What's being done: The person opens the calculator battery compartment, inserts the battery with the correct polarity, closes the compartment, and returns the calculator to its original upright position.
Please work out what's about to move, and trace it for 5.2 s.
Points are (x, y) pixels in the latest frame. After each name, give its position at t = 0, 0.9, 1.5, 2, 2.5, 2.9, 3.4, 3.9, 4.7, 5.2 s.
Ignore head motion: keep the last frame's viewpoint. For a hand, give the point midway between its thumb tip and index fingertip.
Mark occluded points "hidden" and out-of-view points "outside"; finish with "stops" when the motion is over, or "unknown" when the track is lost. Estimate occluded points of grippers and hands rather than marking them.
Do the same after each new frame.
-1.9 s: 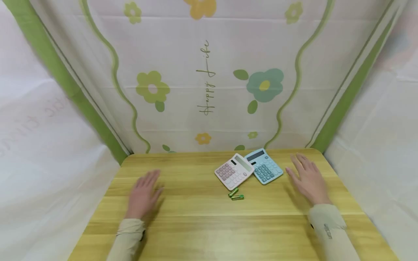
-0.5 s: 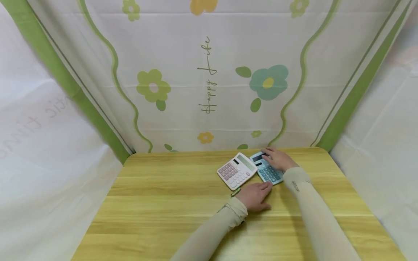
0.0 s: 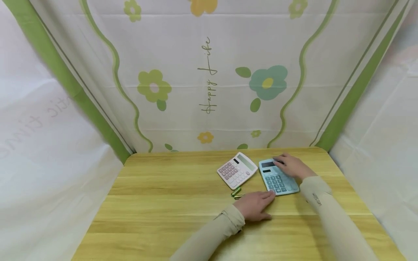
light blue calculator: (278, 178) (273, 201) (255, 213) (241, 213) (236, 214) stops
left hand: (276, 208) (262, 236) (241, 244) (228, 242) (223, 242) (220, 218) (221, 207) (222, 207) (220, 202) (221, 200)
right hand: (275, 161) (273, 184) (256, 194) (245, 194) (240, 194) (243, 194) (248, 202) (251, 209) (248, 208) (247, 208)

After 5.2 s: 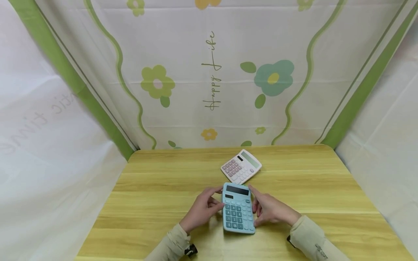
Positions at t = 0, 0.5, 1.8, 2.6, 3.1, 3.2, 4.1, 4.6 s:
light blue calculator: (238, 209) (237, 209) (242, 209) (246, 210) (247, 211) (246, 211) (245, 214) (242, 215)
left hand: (224, 198) (228, 195) (239, 199) (241, 207) (239, 207) (239, 207) (233, 209) (231, 208)
right hand: (252, 206) (248, 206) (244, 191) (249, 188) (252, 186) (252, 187) (256, 200) (253, 202)

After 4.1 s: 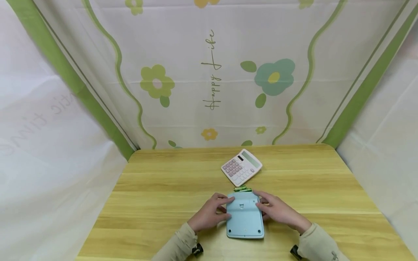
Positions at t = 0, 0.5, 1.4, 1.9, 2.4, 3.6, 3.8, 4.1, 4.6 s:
light blue battery cover: (242, 202) (241, 203) (241, 203) (241, 204) (239, 203) (237, 201) (237, 200) (238, 198) (242, 190)
right hand: (256, 200) (253, 202) (251, 203) (251, 205) (243, 208) (241, 207) (241, 206) (241, 204) (246, 195)

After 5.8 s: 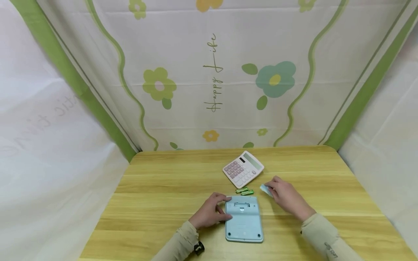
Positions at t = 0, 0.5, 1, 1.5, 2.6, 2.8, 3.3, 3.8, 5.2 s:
right hand: (268, 190) (271, 194) (270, 196) (271, 194) (269, 192) (260, 190) (252, 195) (252, 196) (251, 191)

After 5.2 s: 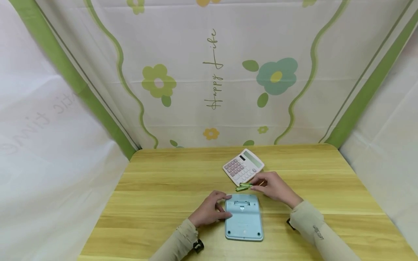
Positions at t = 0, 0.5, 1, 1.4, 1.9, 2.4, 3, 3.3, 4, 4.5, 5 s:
green battery: (246, 185) (248, 181) (253, 173) (256, 175) (257, 173) (259, 176) (253, 180) (253, 177) (256, 175) (250, 184) (243, 194)
right hand: (251, 189) (253, 184) (255, 179) (253, 181) (253, 176) (259, 175) (251, 183) (251, 179) (259, 173) (250, 186) (244, 195)

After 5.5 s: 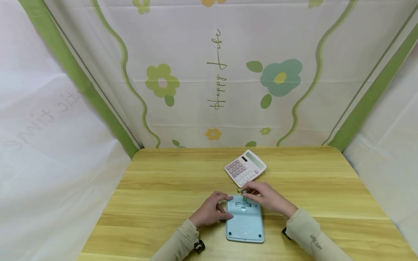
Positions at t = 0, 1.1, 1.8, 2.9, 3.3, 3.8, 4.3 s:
green battery: (245, 197) (243, 205) stops
right hand: (242, 197) (237, 209) (239, 211) (239, 210) (239, 210) (242, 210) (248, 210)

